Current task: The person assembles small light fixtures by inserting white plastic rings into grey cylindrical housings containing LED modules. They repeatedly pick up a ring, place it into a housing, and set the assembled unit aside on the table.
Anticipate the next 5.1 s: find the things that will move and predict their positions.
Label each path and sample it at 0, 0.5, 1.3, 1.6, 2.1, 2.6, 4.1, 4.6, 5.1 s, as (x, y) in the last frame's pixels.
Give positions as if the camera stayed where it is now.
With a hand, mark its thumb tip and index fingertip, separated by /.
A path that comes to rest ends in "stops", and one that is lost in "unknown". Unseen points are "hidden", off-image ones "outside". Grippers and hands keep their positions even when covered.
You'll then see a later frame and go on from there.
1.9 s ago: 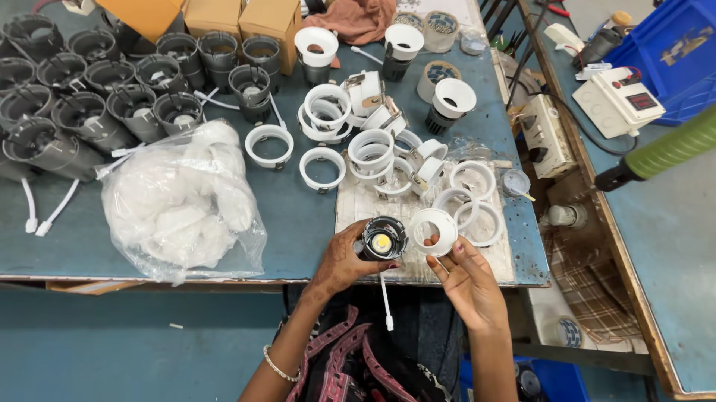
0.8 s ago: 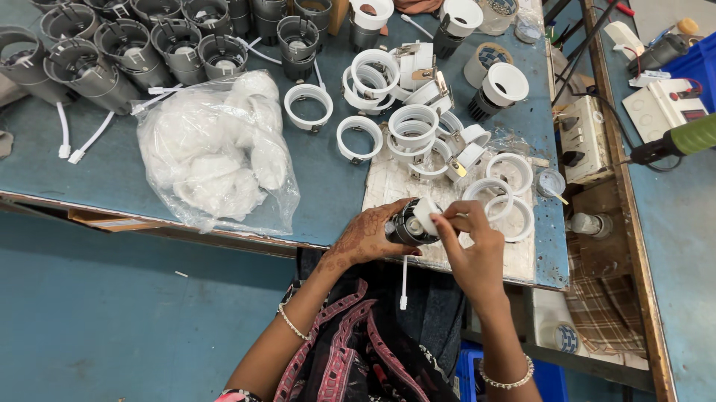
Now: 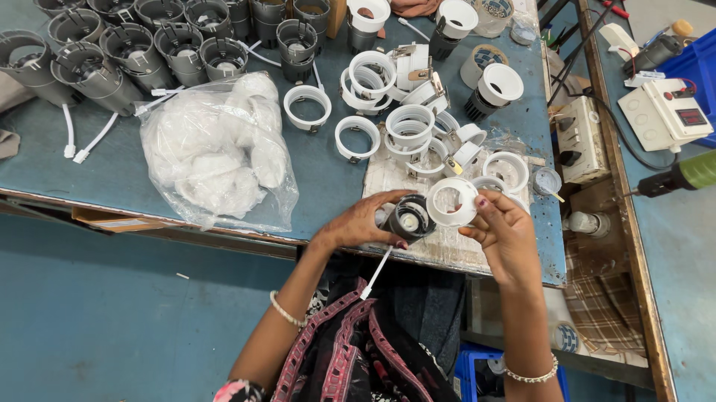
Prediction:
grey cylindrical LED housing: (409, 219) (415, 219) (415, 228) (409, 226) (396, 232) (390, 233) (380, 226) (382, 223) (403, 213)
white conical reflector: (452, 202) (471, 198) (458, 202) (440, 209) (413, 215) (406, 220) (400, 211) (398, 207) (417, 202)
left hand: (406, 252)/(415, 190) (407, 250)/(410, 185) (418, 274)/(402, 194) (410, 257)/(392, 196) (409, 259)/(396, 208) (402, 259)/(389, 209) (383, 202)/(397, 199) (385, 197)/(396, 194) (404, 189)/(412, 186)
right hand: (482, 202)/(475, 194) (498, 215)/(492, 206) (473, 232)/(475, 212) (453, 237)/(454, 219) (429, 244)/(414, 227) (425, 250)/(406, 232) (411, 244)/(392, 229) (399, 238)/(391, 214) (424, 224)/(425, 199)

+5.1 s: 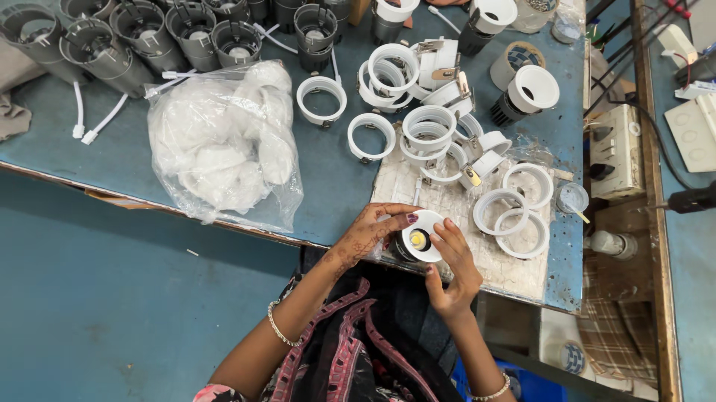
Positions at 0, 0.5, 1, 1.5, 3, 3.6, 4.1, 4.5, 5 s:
grey cylindrical LED housing: (409, 243) (423, 277) (436, 336) (501, 355) (500, 324) (484, 350) (480, 354) (478, 382) (444, 322)
white conical reflector: (425, 236) (426, 249) (445, 293) (546, 362) (548, 322) (506, 337) (499, 340) (496, 370) (461, 312)
white trim ring: (500, 212) (500, 212) (500, 212) (500, 212) (435, 254) (436, 265) (437, 268) (438, 276) (436, 257)
left hand: (412, 220)/(422, 215) (433, 301)/(429, 255) (428, 354)/(435, 297) outside/(501, 328) (472, 351)/(462, 277) (449, 368)/(459, 266) (449, 374)/(458, 267) (446, 384)/(461, 277) (440, 347)/(433, 267)
right hand: (430, 261)/(434, 236) (435, 309)/(475, 261) (436, 375)/(495, 306) (512, 374)/(549, 312) (506, 340)/(550, 283) (508, 388)/(482, 300) (495, 391)/(478, 305) outside/(465, 336) (482, 343)/(469, 330)

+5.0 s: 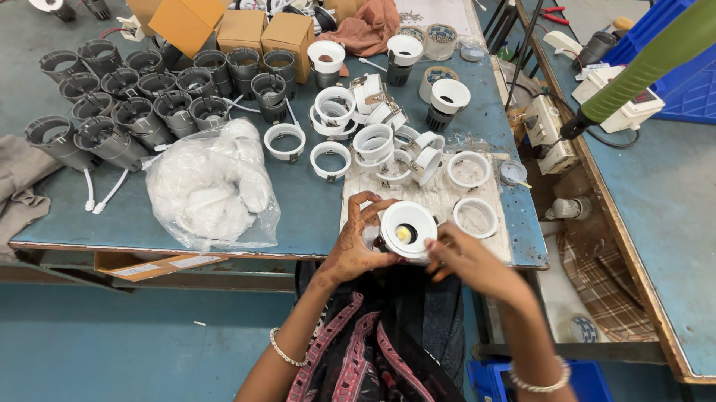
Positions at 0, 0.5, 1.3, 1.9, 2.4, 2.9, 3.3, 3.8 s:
grey cylindrical LED housing: (398, 239) (392, 245) (386, 246) (388, 243) (393, 238) (393, 235) (409, 185) (390, 66)
white conical reflector: (408, 228) (395, 245) (390, 274) (392, 274) (403, 254) (407, 249) (438, 179) (393, 49)
white trim ring: (408, 231) (395, 247) (391, 275) (392, 274) (403, 254) (408, 249) (436, 178) (392, 50)
left hand: (401, 259)/(378, 198) (378, 250)/(369, 243) (388, 256)/(385, 249) (383, 257)/(382, 245) (382, 252)/(374, 252) (388, 253)/(382, 252) (339, 197)/(339, 200) (333, 190)/(330, 194)
right hand: (427, 242)/(423, 245) (413, 251)/(419, 247) (407, 274)/(411, 269) (403, 264)/(413, 258) (411, 269)/(416, 264) (417, 253)/(416, 254) (448, 169)/(442, 172) (394, 44)/(399, 49)

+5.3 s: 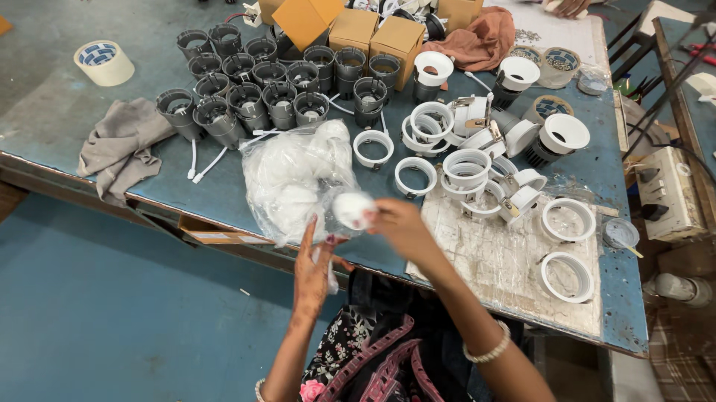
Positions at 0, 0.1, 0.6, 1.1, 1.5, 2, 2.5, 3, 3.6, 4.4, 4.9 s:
white conical reflector: (354, 210) (388, 220) (452, 296) (483, 303) (489, 313) (482, 295) (483, 291) (487, 290) (475, 301) (470, 304) (464, 286)
small clear plastic wrapper: (340, 212) (370, 224) (445, 294) (478, 305) (494, 309) (482, 292) (487, 290) (490, 294) (477, 303) (453, 298) (444, 291)
left hand: (331, 240)/(321, 221) (352, 244)/(349, 227) (447, 293)/(435, 291) (467, 294)/(453, 294) (482, 307)/(477, 288) (457, 289)/(460, 276) (459, 290)/(456, 278) (464, 305)/(461, 281) (467, 295)/(464, 280) (454, 282)/(456, 276) (445, 266)/(452, 260)
right hand: (365, 213)/(358, 212) (409, 219)/(396, 215) (478, 295)/(474, 302) (530, 300)/(527, 317) (500, 303)/(508, 297) (473, 303)/(483, 290) (483, 298)/(491, 276) (496, 295)/(495, 271) (481, 303)/(480, 278) (484, 310)/(484, 279) (465, 291)/(469, 276)

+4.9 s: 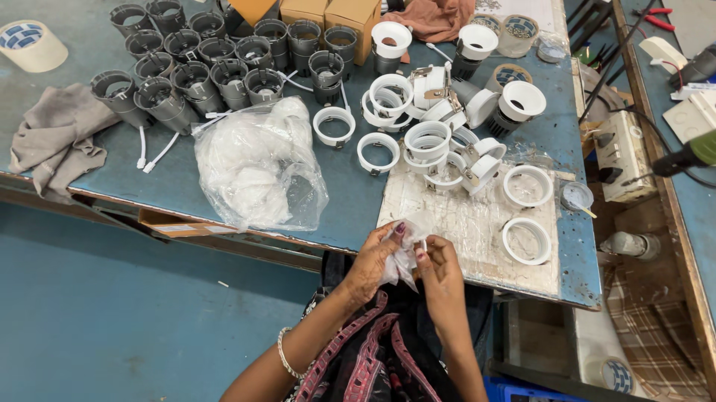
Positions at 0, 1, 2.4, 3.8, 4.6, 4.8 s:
grey cylindrical LED housing: (327, 76) (327, 76) (424, 219) (428, 233) (425, 237) (425, 239)
white conical reflector: (418, 248) (452, 240) (494, 224) (497, 217) (437, 220) (432, 225)
small clear plastic wrapper: (401, 255) (334, 119) (398, 229) (397, 244) stops
left hand: (399, 230)/(408, 225) (354, 115)/(343, 118) (431, 248)/(420, 200) (426, 263)/(406, 217) (418, 262)/(416, 217) (420, 263)/(418, 215)
right hand: (419, 252)/(423, 239) (463, 233)/(460, 231) (520, 232)/(483, 222) (498, 239)/(505, 224) (449, 249)/(447, 234) (437, 256)/(435, 244)

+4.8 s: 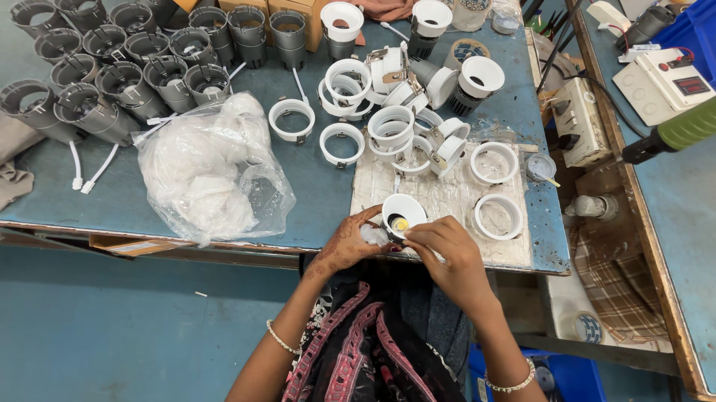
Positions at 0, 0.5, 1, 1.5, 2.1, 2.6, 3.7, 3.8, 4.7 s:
small clear plastic wrapper: (374, 233) (372, 235) (372, 236) (351, 218) (364, 199) (375, 194) (378, 210) (377, 210) (360, 207)
left hand: (397, 252)/(390, 204) (395, 254)/(387, 209) (393, 253)/(388, 209) (371, 234)/(386, 198) (386, 202)/(397, 195) (395, 199)/(405, 194) (394, 213)/(402, 196) (393, 212)/(401, 195) (385, 207)/(387, 190)
right hand: (413, 246)/(410, 233) (419, 245)/(408, 232) (411, 248)/(404, 235) (411, 248)/(402, 237) (417, 243)/(407, 231) (417, 242)/(409, 231) (425, 241)/(414, 232) (426, 233)/(421, 222) (422, 221)/(433, 195)

